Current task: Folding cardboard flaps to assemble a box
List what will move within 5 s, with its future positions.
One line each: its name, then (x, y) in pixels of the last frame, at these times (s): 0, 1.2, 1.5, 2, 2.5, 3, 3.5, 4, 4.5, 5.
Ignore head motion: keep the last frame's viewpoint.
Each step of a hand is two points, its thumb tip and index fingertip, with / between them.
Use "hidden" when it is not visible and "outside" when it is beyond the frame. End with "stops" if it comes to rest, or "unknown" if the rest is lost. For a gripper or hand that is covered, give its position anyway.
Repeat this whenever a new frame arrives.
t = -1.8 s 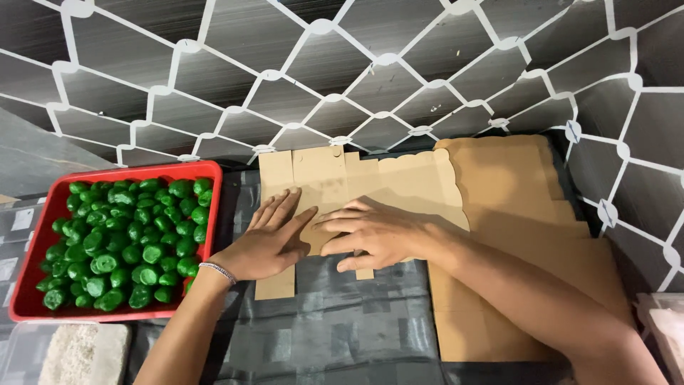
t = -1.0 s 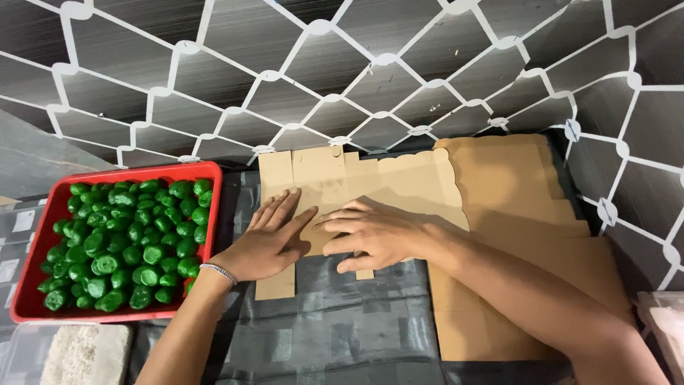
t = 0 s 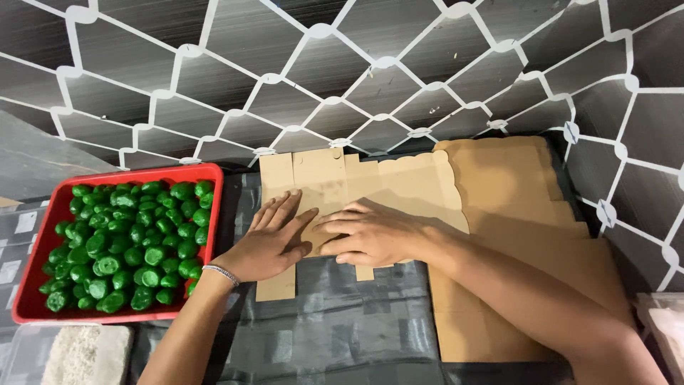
left hand: (309, 249)/(314, 214) (315, 254)/(316, 212) (314, 254)/(314, 213) (308, 247)/(314, 212) (306, 251)/(313, 213) (309, 250)/(315, 212) (305, 256)/(314, 213) (300, 255)/(312, 217) (313, 254)/(314, 213) (296, 259)/(313, 217)

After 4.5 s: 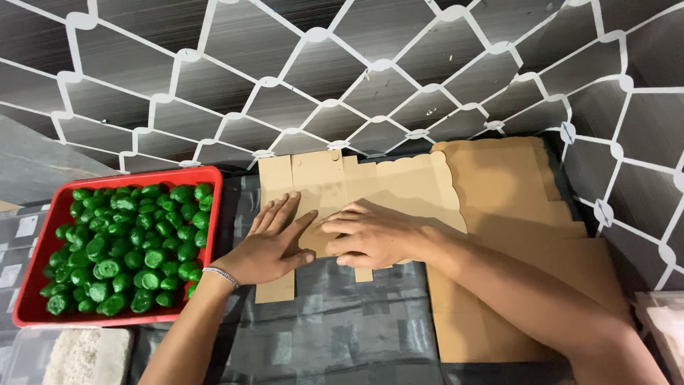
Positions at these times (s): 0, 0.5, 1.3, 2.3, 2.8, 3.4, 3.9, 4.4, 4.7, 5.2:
left hand: (312, 256)/(313, 215) (295, 261)/(311, 219) (308, 254)/(312, 217) (308, 257)/(313, 217) (306, 256)/(313, 216) (291, 258)/(311, 219) (292, 260)/(312, 218) (307, 260)/(313, 217) (304, 257)/(312, 218) (310, 259)/(313, 217)
right hand: (338, 260)/(325, 255) (339, 260)/(328, 254) (338, 266)/(326, 256) (338, 270)/(323, 258) (337, 271)/(322, 259) (338, 268)/(337, 256) (338, 270)/(324, 258) stops

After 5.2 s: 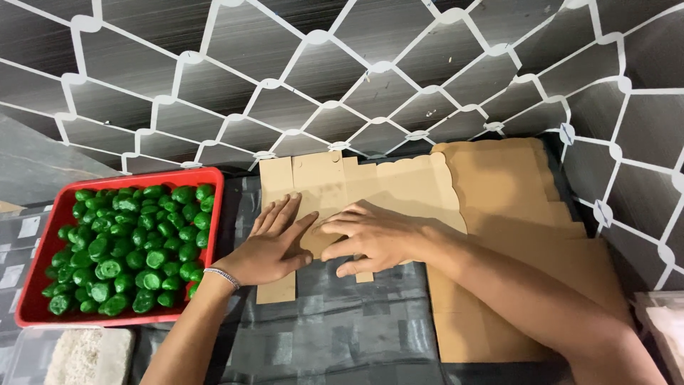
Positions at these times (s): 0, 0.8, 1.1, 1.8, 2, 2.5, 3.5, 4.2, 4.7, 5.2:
left hand: (311, 259)/(314, 218) (307, 258)/(314, 219) (299, 260)/(312, 220) (301, 257)/(313, 220) (309, 256)/(314, 218) (301, 260)/(312, 220) (300, 258)/(311, 219) (304, 259)/(313, 218) (297, 256)/(312, 217) (294, 254)/(311, 218)
right hand: (339, 274)/(323, 260) (339, 274)/(325, 258) (338, 271)/(324, 259) (339, 271)/(322, 257) (335, 269)/(322, 258) (338, 271)/(326, 257) (339, 274)/(331, 257) (336, 274)/(334, 257) (338, 275)/(341, 258) (338, 276)/(362, 256)

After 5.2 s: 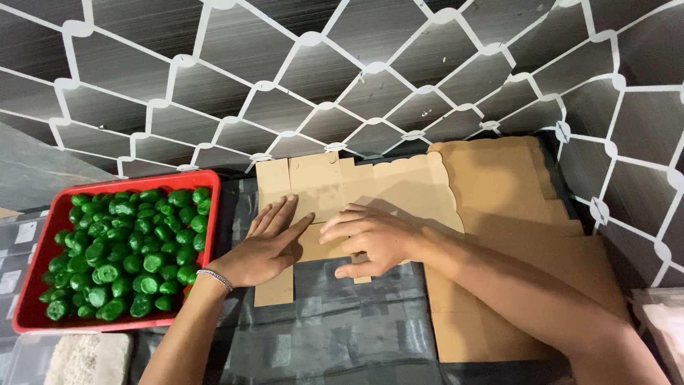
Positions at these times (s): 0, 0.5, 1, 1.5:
light tan die-cut cardboard box blank: (354, 206) (354, 206) (354, 209) (337, 219)
left hand: (291, 256)/(308, 219) (289, 255)/(310, 219) (300, 245)/(310, 208) (301, 280)/(301, 223)
right hand: (335, 277)/(359, 257) (339, 284)/(325, 260) (334, 285)/(324, 263) (349, 281)/(329, 257)

